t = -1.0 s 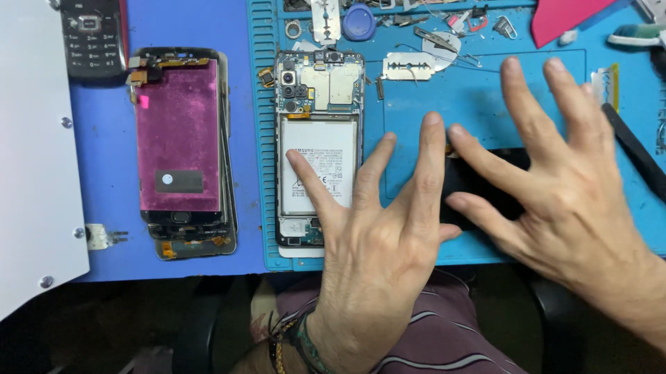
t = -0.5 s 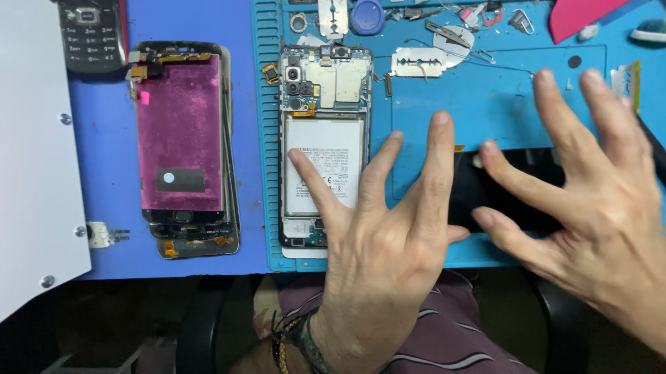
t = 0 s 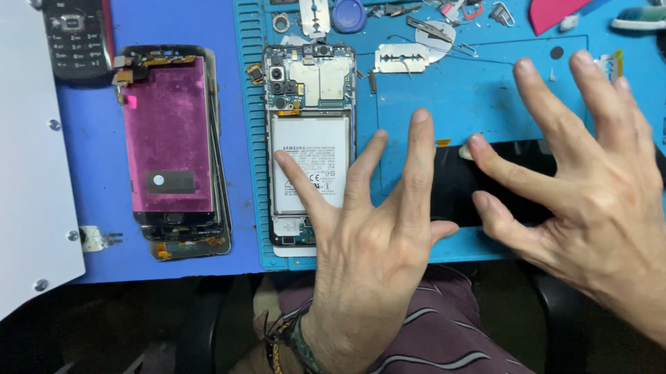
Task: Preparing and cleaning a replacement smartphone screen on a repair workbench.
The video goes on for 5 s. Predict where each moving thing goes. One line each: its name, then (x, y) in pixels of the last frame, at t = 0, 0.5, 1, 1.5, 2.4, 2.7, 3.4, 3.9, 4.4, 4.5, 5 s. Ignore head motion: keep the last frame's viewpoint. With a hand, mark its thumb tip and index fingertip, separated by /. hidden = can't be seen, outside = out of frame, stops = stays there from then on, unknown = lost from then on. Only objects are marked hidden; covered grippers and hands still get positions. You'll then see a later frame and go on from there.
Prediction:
small beige cleaning wad: (465, 152) (457, 151) (457, 153) (454, 157) hidden hidden hidden (443, 159) (495, 157) (552, 147) (614, 145)
left hand: (462, 230)/(422, 123) (464, 231)/(427, 122) (461, 229)/(430, 124) (462, 228)/(424, 123) (447, 228)/(419, 123) (450, 218)/(413, 116) (443, 187)/(423, 121) (455, 222)/(424, 125) (460, 228)/(425, 125) (463, 230)/(431, 129) (473, 225)/(479, 125)
right hand: (481, 198)/(475, 150) (478, 191)/(466, 152) (488, 197)/(465, 165) (487, 205)/(462, 166) (458, 188)/(436, 145) (462, 198)/(435, 155) (462, 196)/(439, 162) (470, 196)/(451, 166) (507, 170)/(518, 146) (565, 155)/(575, 132) (645, 123)/(654, 91)

